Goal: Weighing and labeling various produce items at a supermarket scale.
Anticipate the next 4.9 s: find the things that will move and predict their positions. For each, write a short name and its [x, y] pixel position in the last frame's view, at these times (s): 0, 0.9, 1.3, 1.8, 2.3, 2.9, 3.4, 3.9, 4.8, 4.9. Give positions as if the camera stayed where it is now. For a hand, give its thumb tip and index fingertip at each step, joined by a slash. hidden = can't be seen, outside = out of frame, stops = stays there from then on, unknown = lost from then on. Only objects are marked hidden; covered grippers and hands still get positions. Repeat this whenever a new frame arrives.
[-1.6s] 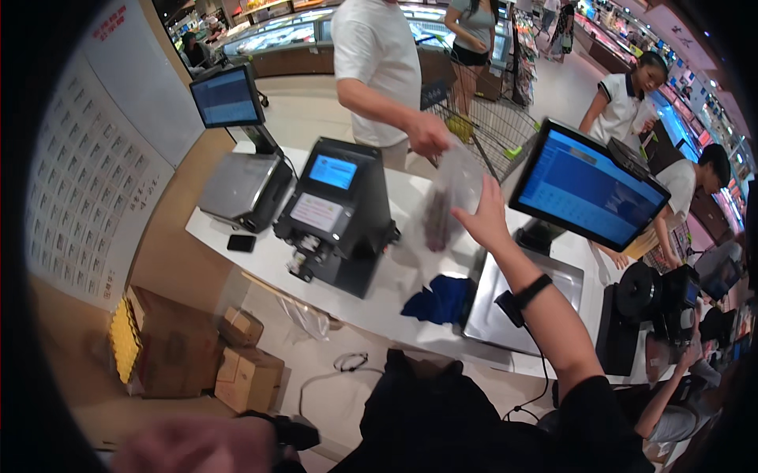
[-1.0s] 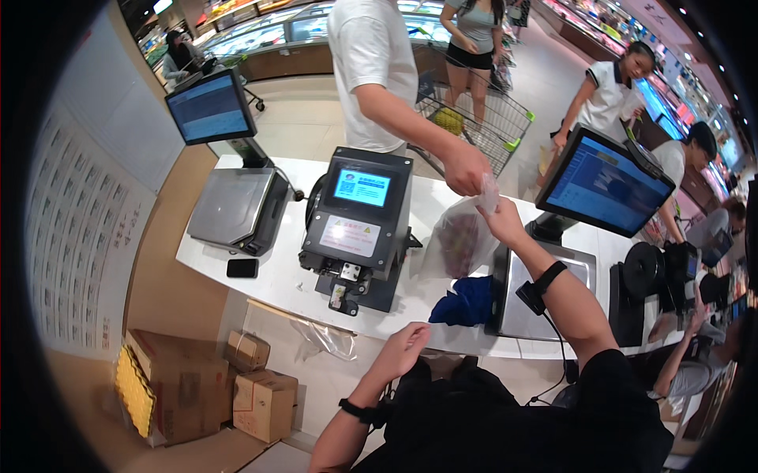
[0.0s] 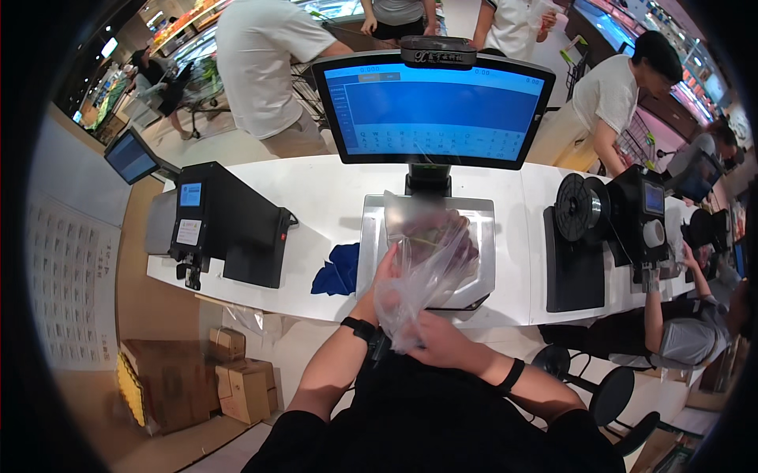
clear plastic bag of red grapes: [429, 258] [413, 272] [406, 278] [395, 288] [415, 276] [443, 259] [435, 264] [418, 273] [401, 262] [421, 260]
left hand: [397, 244]/[419, 248] [340, 287]/[339, 290] [367, 292]/[357, 279] [384, 355]/[381, 339] [410, 334]/[390, 298] [408, 294]/[397, 295] [365, 341]/[368, 369] [412, 357]/[395, 378] [343, 274]/[348, 271] [366, 268]/[370, 261]
right hand: [407, 344]/[400, 333] [477, 235]/[481, 231] [404, 160]/[392, 134] [390, 144]/[363, 116] [480, 195]/[475, 167] [481, 328]/[480, 315] [495, 301]/[496, 297] [449, 234]/[459, 212] [414, 268]/[407, 240] [384, 275]/[374, 251]

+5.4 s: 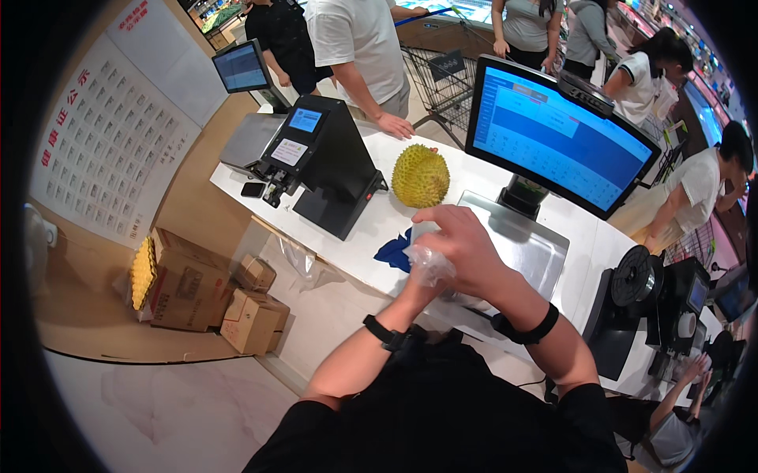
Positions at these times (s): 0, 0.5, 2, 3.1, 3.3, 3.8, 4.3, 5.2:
clear plastic bag of red grapes: [434, 266] [361, 244] [284, 217] [341, 202] [355, 190] [402, 122] [462, 99] [462, 99]
spiky yellow-green durian: [420, 177] [420, 177] [420, 177] [420, 177] [420, 177] [420, 177] [420, 177] [438, 192]
left hand: [460, 268]/[458, 241] [365, 232]/[361, 219] [278, 192]/[284, 194] [313, 153]/[321, 154] [324, 126]/[334, 126] [357, 61]/[364, 65] [367, 104]/[365, 82] [330, 261]/[345, 248]
right hand: [430, 265]/[419, 243] [368, 268]/[375, 257] [297, 222]/[301, 216] [451, 275]/[456, 270] [474, 284]/[478, 280] [500, 302]/[501, 299] [459, 257]/[463, 254] [455, 161]/[458, 163]

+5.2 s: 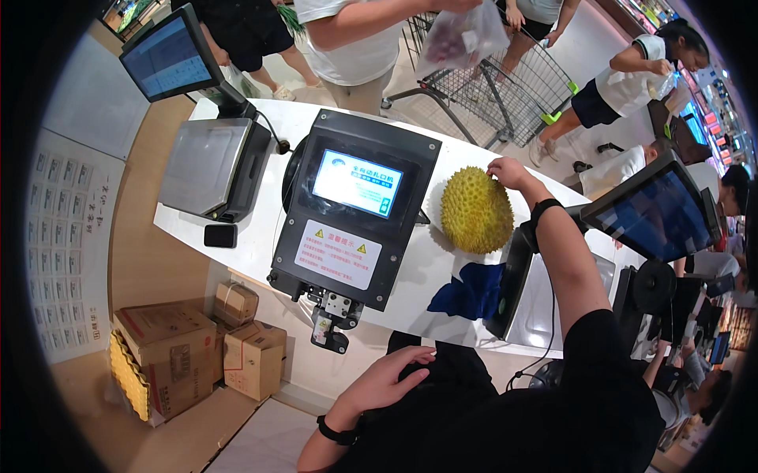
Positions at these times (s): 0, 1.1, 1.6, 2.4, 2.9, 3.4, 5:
spiky yellow-green durian: [476, 210] [466, 250] [458, 259] [524, 283] [613, 297] [585, 305] [571, 304]
left hand: [425, 373]/[433, 349] [432, 369]/[442, 349] [430, 368]/[438, 349] [445, 366]/[457, 349] [503, 373]/[511, 358] [495, 380]/[503, 366] [517, 369]/[517, 358]
right hand: [491, 170]/[490, 169] [490, 229]/[493, 223] [476, 250]/[479, 240] [565, 296]/[571, 290] [627, 301]/[635, 295] [573, 311]/[576, 307] [645, 271]/[653, 255]

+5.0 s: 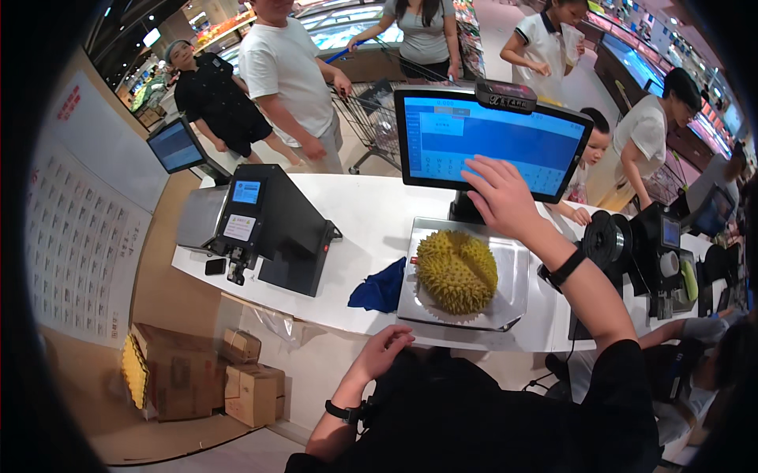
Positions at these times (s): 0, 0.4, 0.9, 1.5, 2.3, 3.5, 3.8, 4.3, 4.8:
white printed price label: hidden hidden hidden hidden hidden [418, 327] [402, 305] [409, 284] [413, 273]
left hand: [404, 338]/[409, 331] [391, 340]/[396, 333] [367, 328]/[375, 322] [378, 323]/[385, 321] [399, 336]/[404, 333] [415, 336]/[416, 329] [402, 307]/[397, 309] [405, 277]/[402, 286] [408, 270]/[407, 276]
right hand: [475, 195]/[467, 174] [447, 178]/[435, 152] [469, 189]/[459, 160] [502, 333]/[506, 323] [517, 316]/[517, 314] [435, 325]/[429, 328] [428, 302]/[436, 296] [414, 292]/[412, 295] [415, 287]/[414, 287]

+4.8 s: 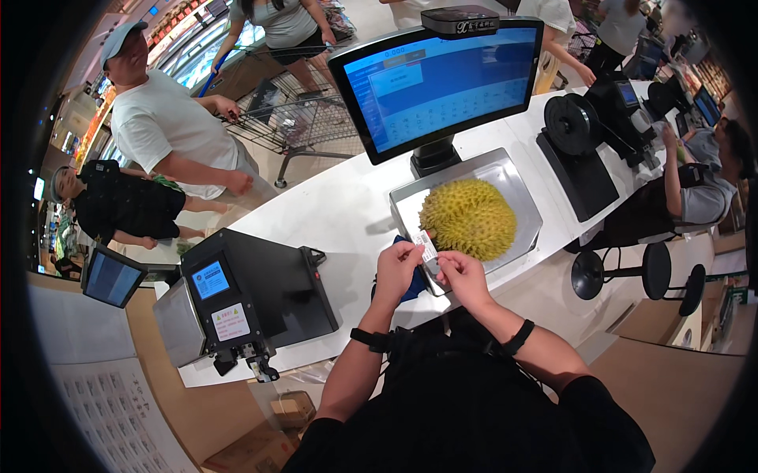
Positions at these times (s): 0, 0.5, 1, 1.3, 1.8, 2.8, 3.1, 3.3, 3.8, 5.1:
spiky yellow-green durian: [468, 220] [468, 220] [468, 220] [468, 220] [468, 220] [468, 220] [468, 220] [468, 220] [468, 220] [385, 238]
left hand: [420, 248]/[421, 254] [428, 248]/[430, 255] [414, 245]/[417, 253] [408, 232]/[418, 248] [423, 232]/[420, 243] [418, 236]/[397, 246] [419, 238]/[421, 249] [423, 235]/[423, 248] [427, 229]/[428, 244] [334, 237]/[315, 253]
right hand: [438, 260]/[435, 260] [452, 270]/[447, 269] [441, 264]/[441, 271] [435, 254]/[429, 261] [435, 254]/[428, 261] [431, 260]/[421, 263] [431, 265]/[422, 267] [434, 283]/[426, 287] [517, 283]/[509, 286] [538, 241]/[530, 245]

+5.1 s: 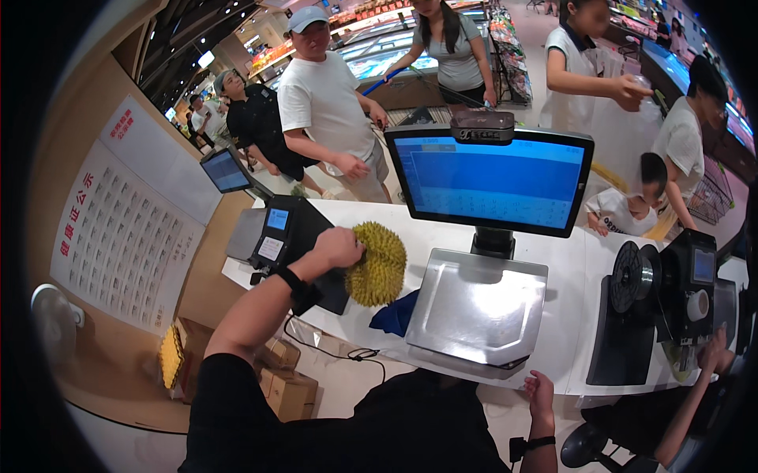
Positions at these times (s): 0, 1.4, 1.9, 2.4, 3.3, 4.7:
spiky yellow-green durian: [374, 264] [384, 242] [379, 244] [377, 246] [377, 241] [379, 225]
left hand: [363, 247]/[347, 249] [376, 233]/[370, 233] [367, 233]/[359, 236] [356, 235]/[355, 244] [351, 231]/[355, 234] [380, 312]/[387, 314]
right hand: [538, 372]/[531, 371] [523, 399]/[519, 399] [521, 402]/[518, 401] [522, 400]/[517, 401] [523, 406]/[519, 406] [538, 370]/[532, 371]

